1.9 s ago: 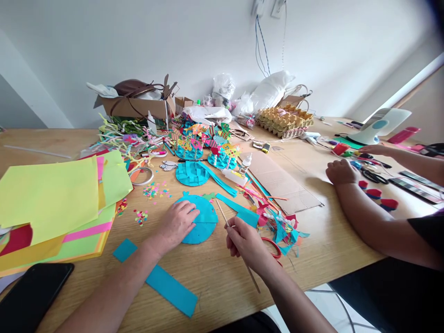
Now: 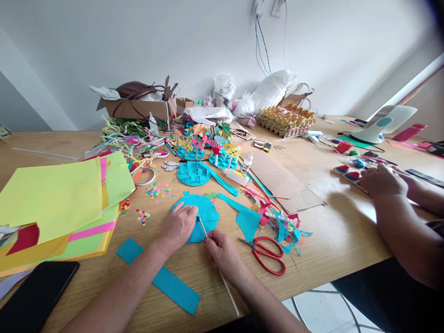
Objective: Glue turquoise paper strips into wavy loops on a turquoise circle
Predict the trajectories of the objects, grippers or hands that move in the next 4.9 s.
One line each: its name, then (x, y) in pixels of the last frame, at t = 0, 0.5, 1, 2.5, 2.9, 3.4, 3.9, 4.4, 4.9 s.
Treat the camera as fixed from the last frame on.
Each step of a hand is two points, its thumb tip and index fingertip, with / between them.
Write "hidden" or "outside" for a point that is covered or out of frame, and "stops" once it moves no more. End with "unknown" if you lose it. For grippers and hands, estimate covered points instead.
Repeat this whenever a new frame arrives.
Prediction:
left hand: (193, 216)/(198, 217) (190, 217)/(199, 213) (190, 219)/(199, 214) (191, 221)/(200, 220) (192, 220)/(200, 221) (193, 221)/(197, 221) (184, 215)/(197, 217) (180, 211)/(190, 215) (167, 214)/(174, 217)

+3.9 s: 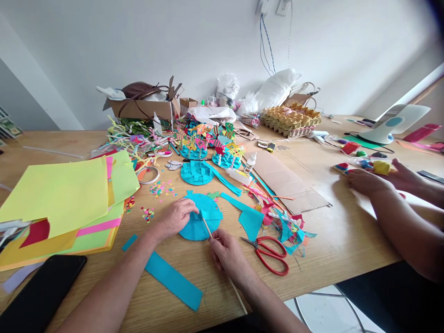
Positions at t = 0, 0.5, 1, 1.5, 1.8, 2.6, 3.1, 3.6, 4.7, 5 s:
thin wooden stick: (223, 263) (224, 263) (225, 266) (225, 267) (225, 267) (238, 272) (241, 270) (237, 268) stops
left hand: (187, 213)/(200, 216) (184, 209)/(194, 213) (171, 211)/(178, 215) (172, 213)/(178, 218) (174, 214)/(180, 220) (203, 219)/(213, 215) (201, 217)/(211, 218) (203, 216)/(209, 218) (202, 212)/(207, 216) (202, 212)/(207, 216)
right hand: (211, 239)/(209, 243) (210, 238)/(209, 243) (212, 238)/(210, 242) (212, 238)/(209, 242) (211, 238)/(209, 243) (223, 245)/(219, 248) (225, 245)/(222, 250) (223, 245)/(220, 249) (223, 243)/(217, 243) (225, 243)/(219, 243)

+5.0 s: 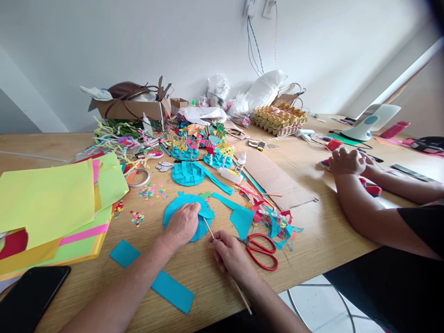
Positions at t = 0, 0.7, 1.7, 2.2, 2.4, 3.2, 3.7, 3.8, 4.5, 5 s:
thin wooden stick: (227, 265) (223, 224) stops
right hand: (217, 243)/(211, 244) (213, 221)/(212, 218) (210, 216)/(207, 218) (210, 216)/(208, 218) (210, 218)/(208, 216) stops

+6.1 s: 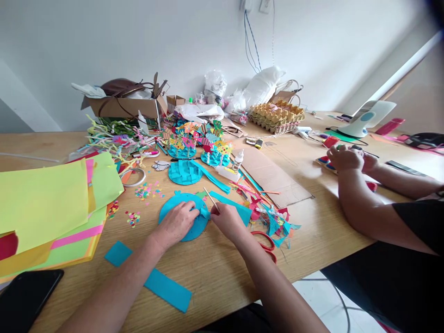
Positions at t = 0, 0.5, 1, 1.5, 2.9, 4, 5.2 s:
thin wooden stick: (225, 222) (222, 217) (227, 217) (222, 219) (219, 250) (206, 260) (221, 259)
left hand: (193, 217)/(197, 218) (193, 217)/(196, 219) (194, 217)/(199, 217) (193, 218)/(199, 218) (167, 232)/(174, 205) (166, 230)/(173, 217) (167, 229)/(176, 219)
right hand: (215, 215)/(211, 216) (208, 214)/(207, 213) (211, 209)/(210, 212) (209, 211)/(206, 214) (211, 235)/(202, 225) (201, 252)/(188, 242) (213, 246)/(199, 240)

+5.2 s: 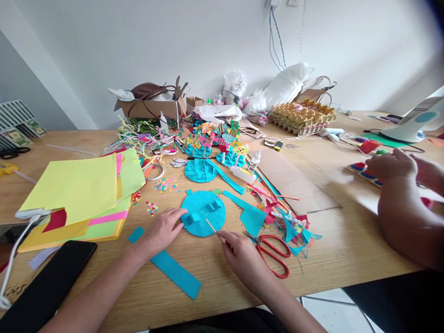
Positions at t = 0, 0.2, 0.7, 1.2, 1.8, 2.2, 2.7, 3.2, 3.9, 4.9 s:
left hand: (182, 221)/(190, 213) (193, 220)/(198, 209) (197, 223)/(203, 210) (197, 222)/(203, 211) (192, 222)/(196, 219) stops
right hand: (224, 243)/(211, 235) (229, 240)/(216, 233) (225, 236)/(213, 231) (222, 236)/(211, 232) stops

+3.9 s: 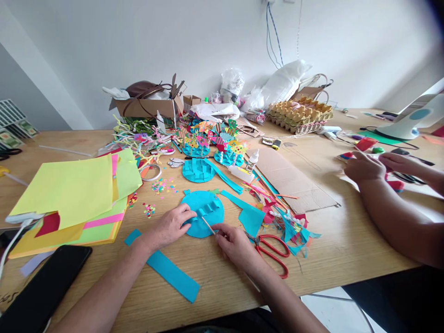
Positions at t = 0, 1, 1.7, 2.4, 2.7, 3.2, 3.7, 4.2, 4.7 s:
thin wooden stick: (230, 253) (230, 254) (223, 250) (220, 251) (226, 252) (229, 251) (227, 251) (235, 251) (241, 248)
left hand: (188, 223)/(199, 219) (190, 223)/(197, 221) (189, 223)/(197, 217) (190, 224)/(196, 219) (190, 224)/(197, 217) (190, 224)/(198, 215) (191, 224)/(196, 221) (192, 222)/(197, 218) (201, 216)/(208, 205)
right hand: (218, 235)/(208, 232) (217, 236)/(208, 233) (215, 238)/(203, 230) (212, 241)/(202, 233) (219, 241)/(208, 233) (221, 240)/(209, 234) (215, 234)/(204, 228) (228, 238)/(215, 231) (233, 235)/(221, 228)

